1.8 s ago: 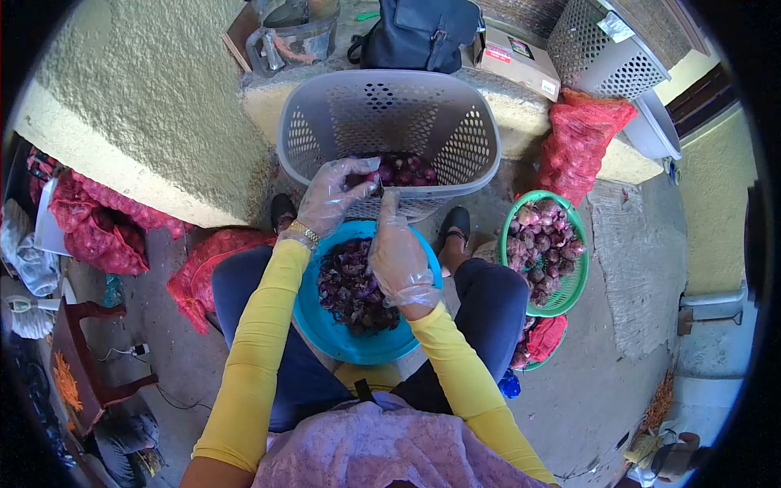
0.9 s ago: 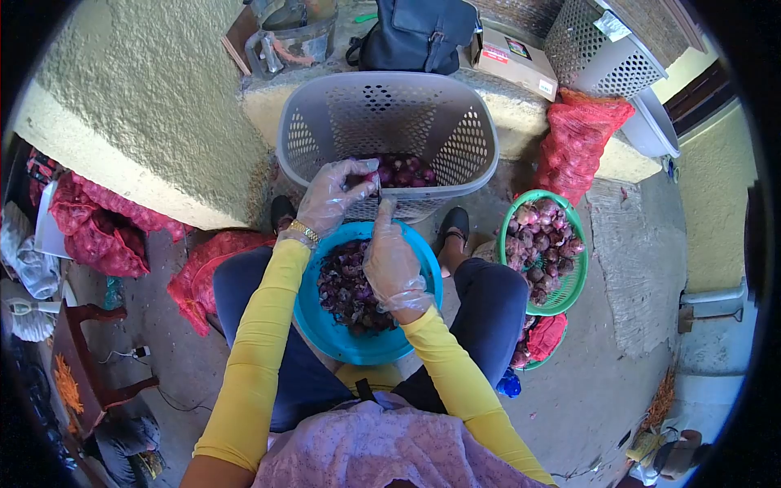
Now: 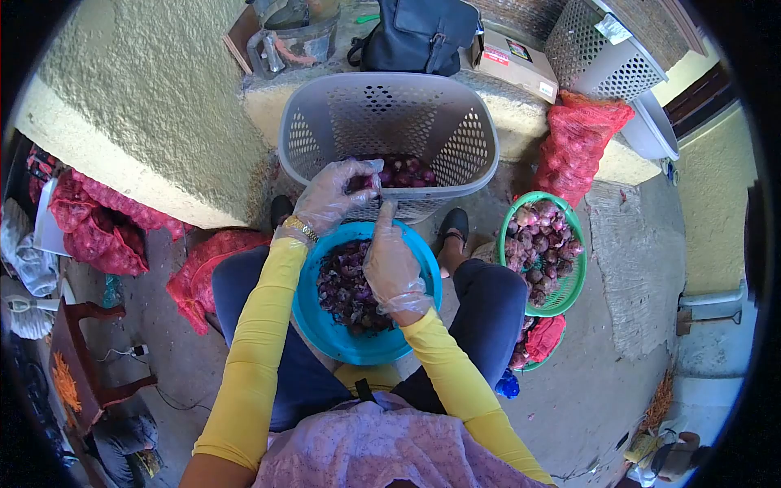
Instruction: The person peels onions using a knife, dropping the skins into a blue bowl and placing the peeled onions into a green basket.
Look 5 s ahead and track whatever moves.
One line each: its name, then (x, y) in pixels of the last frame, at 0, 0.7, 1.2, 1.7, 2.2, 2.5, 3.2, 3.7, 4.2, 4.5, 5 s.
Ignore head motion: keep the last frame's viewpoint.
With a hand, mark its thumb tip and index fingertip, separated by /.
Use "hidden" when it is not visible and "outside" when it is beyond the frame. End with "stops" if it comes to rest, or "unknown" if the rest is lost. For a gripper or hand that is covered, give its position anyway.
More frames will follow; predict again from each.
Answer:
small red onion: (362, 183) (361, 184) (362, 186) (357, 174) (387, 216) (373, 213) (368, 164) (380, 160) (392, 168) (390, 169) (385, 157)
blue-handled knife: (379, 201) (380, 201) (380, 201) (389, 227) (416, 242) (407, 248) (436, 124) (414, 136) stops
left hand: (373, 194)/(376, 174) (371, 201)/(374, 183) (368, 203)/(367, 185) (357, 190)/(362, 152) (384, 236)/(399, 199) (374, 234)/(386, 202) (354, 181)/(369, 141) (359, 155)/(379, 144) (370, 162)/(376, 153) (371, 167)/(384, 149) (380, 174)/(383, 137)

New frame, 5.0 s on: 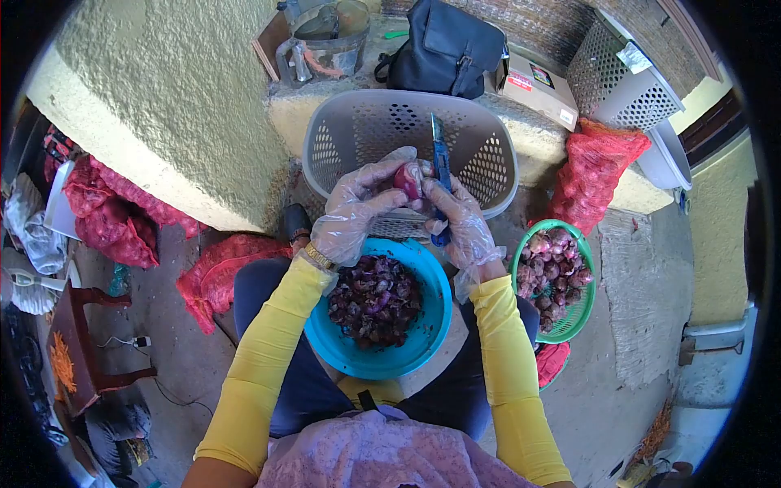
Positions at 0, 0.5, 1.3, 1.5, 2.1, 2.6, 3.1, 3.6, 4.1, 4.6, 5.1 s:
small red onion: (410, 179) (402, 186) (386, 173) (392, 185) (394, 188) (396, 188) (393, 190) (394, 190) (389, 197) (389, 203) (393, 213)
blue-handled knife: (441, 163) (434, 169) (432, 169) (430, 196) (418, 208) (419, 209) (418, 210) (414, 209) (408, 219) stops
left hand: (405, 197)/(410, 159) (407, 202)/(406, 173) (391, 185)/(387, 153) (400, 200)/(396, 171) (401, 205)/(395, 176) (402, 208)/(398, 173) (400, 208)/(397, 174) (403, 207)/(398, 176) (395, 208)/(390, 190) (400, 211)/(395, 195) (393, 204)/(396, 203)
right hand: (427, 183)/(422, 172) (417, 190)/(412, 183) (434, 196)/(425, 176) (430, 229)/(439, 186) (424, 240)/(432, 199) (424, 239)/(436, 197) (424, 241)/(432, 197) (422, 243)/(430, 199) (411, 266)/(428, 214) (402, 284)/(423, 229) (404, 277)/(422, 221)

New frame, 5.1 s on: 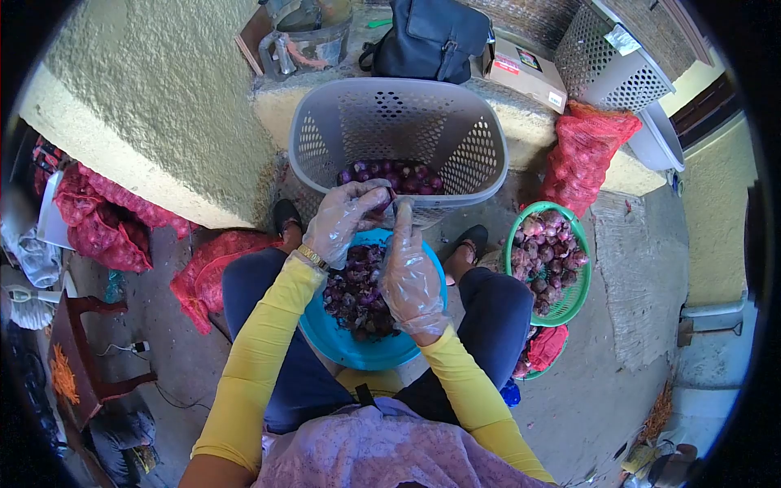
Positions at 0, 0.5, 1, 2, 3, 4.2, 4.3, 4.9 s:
small red onion: (382, 199) (381, 206) (374, 207) (394, 218) (389, 252) (360, 255) (365, 248) (373, 182)
blue-handled knife: (395, 211) (396, 211) (397, 215) (405, 243) (425, 244) (423, 244) (430, 245) (435, 166)
left hand: (381, 190)/(385, 189) (382, 192)/(387, 193) (375, 198)/(381, 194) (396, 220)/(403, 200) (395, 264)/(418, 227) (362, 266)/(381, 215) (376, 260)/(390, 220) (353, 160)/(388, 168)
right hand: (396, 264)/(412, 206) (398, 261)/(410, 204) (398, 259)/(415, 210) (422, 272)/(417, 235) (437, 261)/(431, 233) (443, 273)/(438, 243) (446, 267)/(443, 239) (442, 169)/(426, 167)

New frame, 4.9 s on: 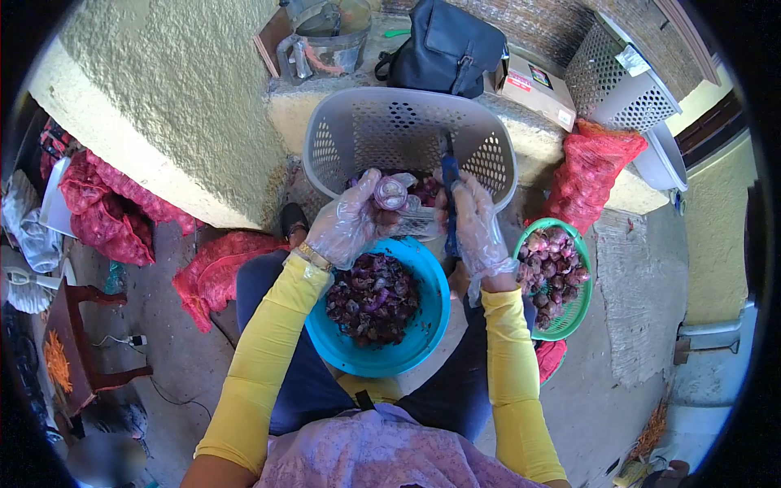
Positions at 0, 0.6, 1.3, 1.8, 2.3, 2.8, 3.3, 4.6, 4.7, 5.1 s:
small red onion: (389, 193) (404, 184) (407, 170) stops
blue-handled knife: (450, 181) (450, 187) (442, 180) (432, 184) (419, 186) stops
left hand: (372, 170)/(404, 180) (385, 163)/(410, 161) (393, 171)/(398, 150) (397, 173)/(401, 149) (399, 174)/(404, 153) (397, 177)/(400, 156) (400, 178)/(403, 155) (399, 183)/(399, 161) (398, 180)/(399, 158) (399, 177)/(400, 157)
right hand: (457, 184)/(441, 181) (447, 186)/(433, 179) (440, 206)/(441, 180) (436, 201)/(426, 186) (430, 200)/(420, 187) (431, 201)/(423, 185) (430, 202)/(426, 175) stops

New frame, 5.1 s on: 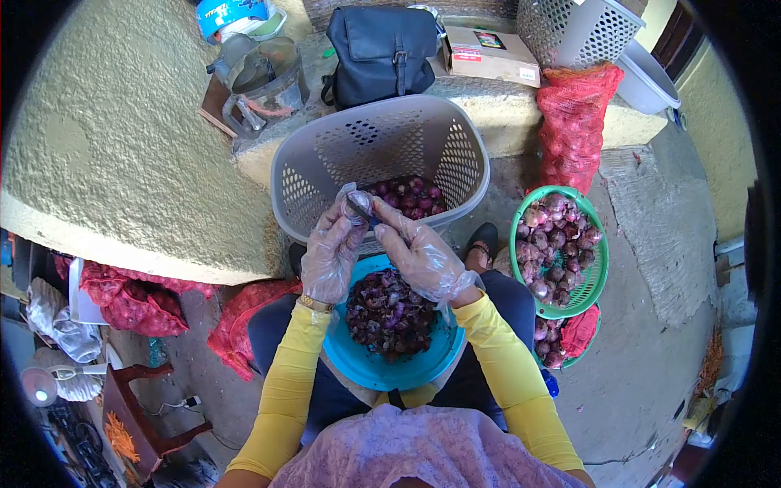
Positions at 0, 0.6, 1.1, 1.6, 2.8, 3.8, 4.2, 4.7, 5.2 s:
blue-handled knife: (370, 220) (389, 216) (392, 219) (393, 219) (396, 222) (395, 220) (399, 227) (406, 271) (400, 279)
left hand: (343, 217)/(347, 191) (337, 213)/(338, 189) (352, 222)/(352, 194) (355, 223)/(356, 197) (359, 223)/(365, 200) (362, 224)/(363, 194) (364, 232)/(367, 198) (338, 216)/(339, 187) (352, 229)/(348, 193)
right hand: (379, 233)/(372, 202) (386, 235)/(384, 218) (373, 237)/(396, 228) (375, 234)/(405, 227) (379, 235)/(413, 232) (378, 225)/(396, 234) (381, 221)/(401, 256) (391, 284)/(420, 282) (396, 301)/(423, 282)

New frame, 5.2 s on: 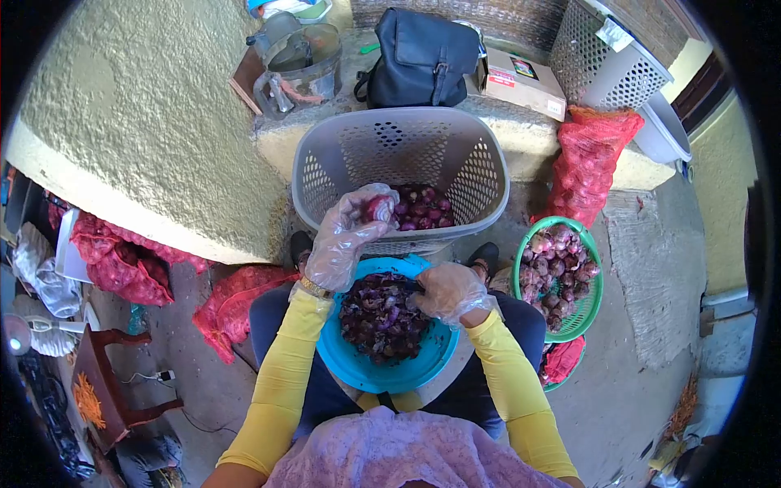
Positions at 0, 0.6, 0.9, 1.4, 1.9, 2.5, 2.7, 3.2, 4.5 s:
small red onion: (378, 209) (378, 209) (371, 201) (366, 201) (366, 203) (368, 200) (370, 201) (363, 204) (377, 211)
left hand: (383, 226)/(383, 191) (384, 229)/(380, 186) (371, 221)/(369, 180) (363, 221)/(367, 177) (364, 221)/(367, 178) (369, 219)/(369, 176) (370, 219)/(370, 179) (376, 222)/(368, 186) (377, 198)/(381, 209)
right hand: (405, 304)/(433, 289) (416, 293)/(429, 282) (412, 296)/(428, 287) (411, 297)/(425, 286) (411, 297)/(426, 286) (411, 298)/(426, 286) (408, 299)/(426, 283) (411, 298)/(426, 287) (418, 295)/(429, 284)

